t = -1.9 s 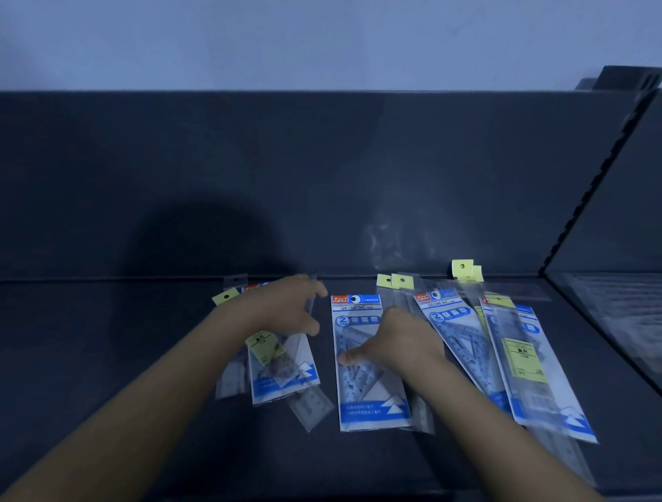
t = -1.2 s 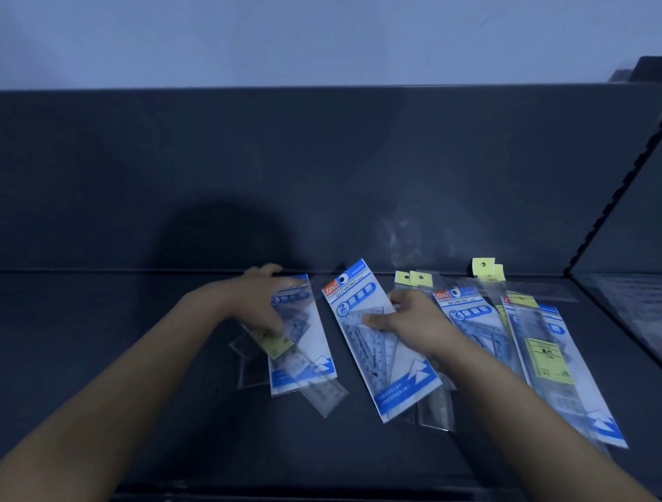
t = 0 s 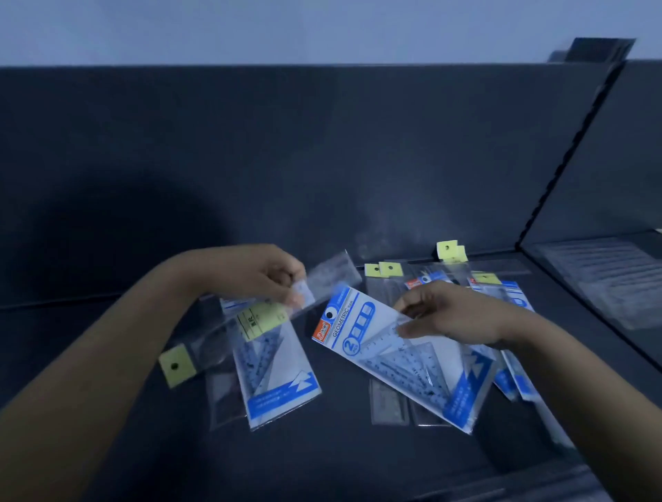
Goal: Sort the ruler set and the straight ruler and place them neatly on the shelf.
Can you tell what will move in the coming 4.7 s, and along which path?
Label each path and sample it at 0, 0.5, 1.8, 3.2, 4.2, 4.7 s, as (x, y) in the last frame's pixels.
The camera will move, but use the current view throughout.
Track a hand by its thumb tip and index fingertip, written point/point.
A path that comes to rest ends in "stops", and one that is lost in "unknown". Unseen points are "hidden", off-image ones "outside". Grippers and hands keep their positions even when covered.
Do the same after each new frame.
blue and white ruler set pack: (404, 357) (495, 349) outside outside hidden hidden
straight ruler with yellow label: (264, 317) (376, 310) outside outside stops
straight ruler with yellow label: (490, 288) (490, 288) (490, 288) (490, 288) (490, 288) (506, 345)
left hand: (306, 304)/(287, 302) (412, 274)/(426, 265) outside outside outside/(634, 362) (489, 304)/(465, 290)
right hand: (395, 334)/(389, 333) (516, 330)/(524, 333) outside outside outside (515, 315)/(505, 312)

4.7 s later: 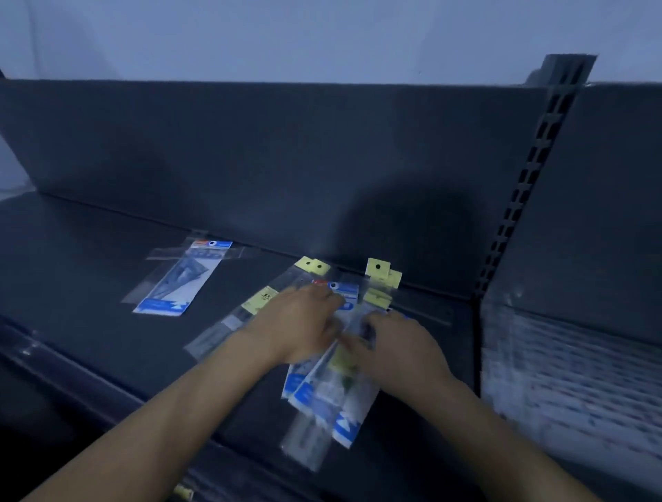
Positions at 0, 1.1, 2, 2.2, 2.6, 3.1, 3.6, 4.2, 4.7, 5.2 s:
straight ruler with yellow label: (343, 364) (422, 374) (455, 409) (508, 461) outside outside outside outside stops
blue and white ruler set pack: (346, 393) (346, 379) (374, 272) (462, 299) outside outside outside hidden hidden hidden
left hand: (338, 316)/(342, 300) (354, 341)/(391, 329) (384, 265)/(389, 266) (459, 285)/(458, 284) outside outside outside unknown
right hand: (342, 331)/(361, 335) (427, 357)/(429, 355) (474, 404)/(462, 396) (521, 453)/(523, 459) outside outside outside unknown

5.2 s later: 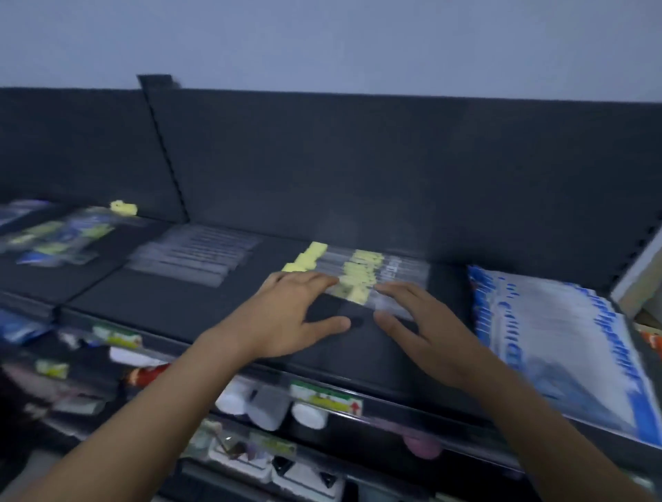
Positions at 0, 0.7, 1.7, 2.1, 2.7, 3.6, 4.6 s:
straight ruler with yellow label: (50, 251) (50, 251) (54, 229) (51, 211) (47, 190) (96, 207) (137, 216)
clear straight ruler in plain sleeve: hidden (27, 208) (87, 207) (99, 214) (79, 213) (108, 245) (163, 275)
left hand: (353, 319)/(345, 272) (10, 275)/(22, 248) (44, 231)/(49, 227) (51, 214)/(52, 212) (56, 192)/(56, 194) (113, 208)/(111, 209) (160, 218)/(162, 217)
right hand: (375, 312)/(369, 284) (39, 263)/(56, 245) (101, 211)/(110, 210) (113, 218)/(129, 215) (102, 221)/(101, 215) (130, 256)/(121, 253) (174, 234)/(223, 199)

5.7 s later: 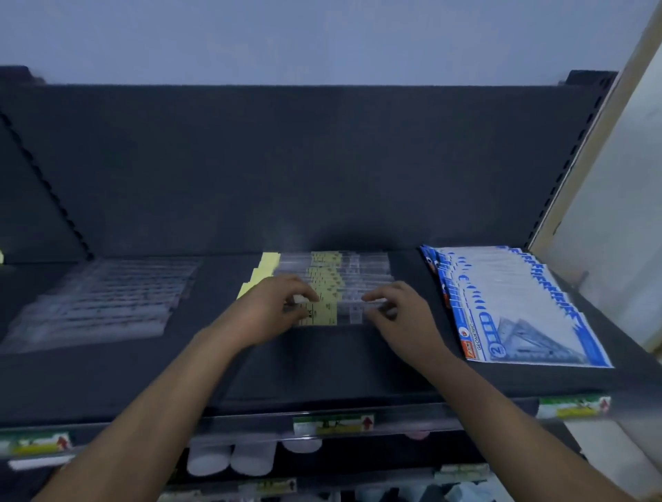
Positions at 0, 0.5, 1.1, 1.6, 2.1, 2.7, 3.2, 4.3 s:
left hand: (306, 313)/(318, 302) (303, 290)/(300, 281) (10, 333)/outside outside outside outside outside outside
right hand: (368, 309)/(361, 301) (347, 293)/(343, 283) (67, 308)/(78, 275) outside outside outside outside outside

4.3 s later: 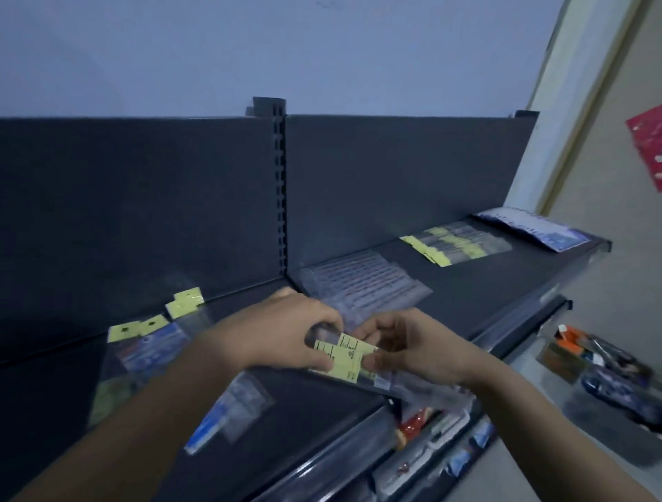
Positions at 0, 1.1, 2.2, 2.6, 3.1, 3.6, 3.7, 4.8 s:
straight ruler with yellow label: (329, 352) (477, 250) (477, 255) (471, 253) (476, 247) hidden hidden hidden
straight ruler with yellow label: (360, 364) (484, 266) (509, 261) (508, 263) (491, 249) (494, 249) (494, 249) hidden
left hand: (340, 366)/(345, 337) (486, 258)/(468, 250) (472, 251)/(460, 239) (469, 248)/(453, 239) (472, 245)/(456, 241) (466, 250)/(436, 237) (459, 257)/(423, 240) outside
right hand: (363, 363)/(353, 349) (499, 258)/(495, 258) (517, 270)/(506, 258) (516, 271)/(503, 259) (492, 250)/(484, 244) (472, 246)/(460, 237) (464, 249)/(447, 237) (31, 444)/(18, 393)

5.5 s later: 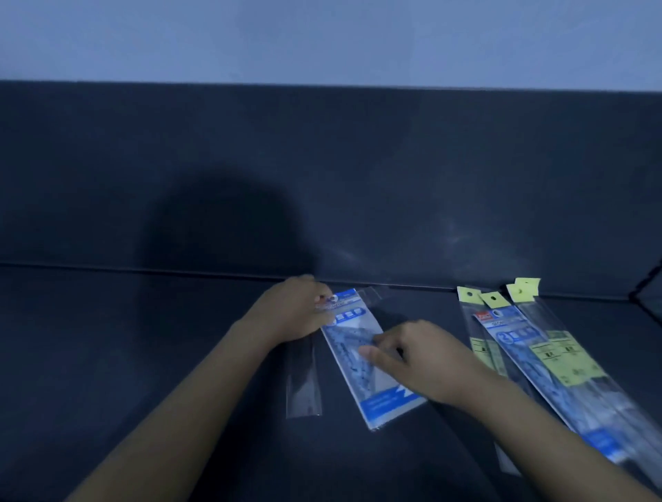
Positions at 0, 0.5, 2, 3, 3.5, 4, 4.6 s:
blue and white ruler set pack: (367, 355) (383, 363) (419, 361) (417, 363) (392, 367) stops
clear straight ruler in plain sleeve: (336, 303) (337, 353) (413, 318) (398, 310) (371, 304) (392, 306) (503, 294)
straight ruler with yellow label: (486, 362) (486, 362) (483, 379) (464, 350) (461, 349) (473, 358) (575, 376)
left hand: (331, 315)/(330, 301) (355, 331)/(337, 305) (419, 305)/(410, 311) (398, 301)/(410, 303) (375, 291)/(382, 296) (401, 294)/(404, 300) (484, 301)/(497, 295)
right hand: (359, 345)/(401, 368) (356, 361)/(394, 335) (491, 393)/(463, 366) (408, 373)/(450, 363) (429, 341)/(461, 359) (460, 357)/(487, 364) (558, 372)/(565, 356)

